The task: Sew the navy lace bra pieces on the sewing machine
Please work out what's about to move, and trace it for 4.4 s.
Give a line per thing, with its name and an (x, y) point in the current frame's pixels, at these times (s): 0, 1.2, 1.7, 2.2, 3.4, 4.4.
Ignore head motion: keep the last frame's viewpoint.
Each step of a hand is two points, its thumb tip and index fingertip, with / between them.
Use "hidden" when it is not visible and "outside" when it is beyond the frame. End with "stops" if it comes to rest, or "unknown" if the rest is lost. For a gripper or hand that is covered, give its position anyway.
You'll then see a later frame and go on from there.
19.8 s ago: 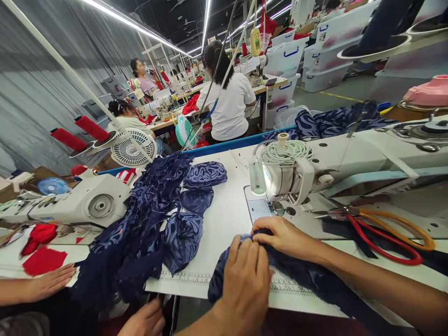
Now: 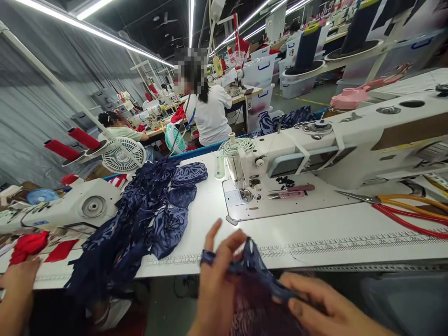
navy mesh bra band: (251, 261) (266, 233) (260, 225) (261, 233) hidden (288, 206)
left hand: (224, 245)/(220, 224) (303, 264)/(273, 225) (216, 233)/(217, 222) (242, 216)/(244, 202) (212, 227)/(207, 215) unknown

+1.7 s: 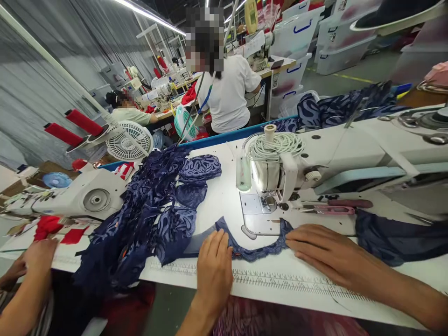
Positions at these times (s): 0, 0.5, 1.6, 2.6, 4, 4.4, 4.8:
navy mesh bra band: (281, 239) (281, 249) hidden (330, 228) stops
navy lace bra cup: (175, 233) (175, 233) (175, 233) hidden hidden (252, 261) (234, 242)
navy lace bra cup: (190, 194) (190, 194) (190, 194) hidden (208, 277) (197, 260) (182, 223)
left hand: (228, 248)/(229, 234) (262, 230)/(265, 213) (224, 241)/(218, 225) unknown
right hand: (303, 254)/(287, 246) (287, 226)/(277, 226) unknown

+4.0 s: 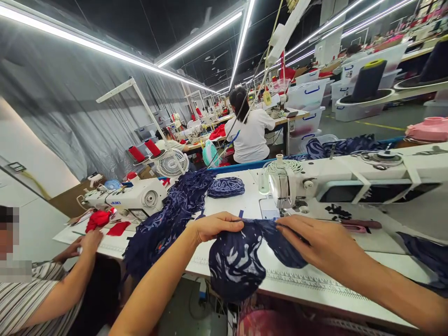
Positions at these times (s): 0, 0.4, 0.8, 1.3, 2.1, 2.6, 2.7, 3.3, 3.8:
navy mesh bra band: (336, 233) (336, 233) (336, 233) (338, 240) (325, 255) (320, 261) (321, 262) (320, 268) (316, 270)
navy lace bra cup: hidden (273, 247) (258, 239) (258, 253) (265, 271) (261, 262) (260, 261) (258, 257) (264, 253)
navy lace bra cup: (237, 261) (226, 251) (212, 226) (215, 233) stops
left hand: (250, 227)/(246, 240) (232, 215)/(233, 226) (212, 237)/(216, 233) (275, 233)/(277, 223) (278, 228)/(278, 231) (281, 229)/(281, 229) (281, 229)/(280, 229) (282, 229)/(282, 227) (285, 238)/(288, 227)

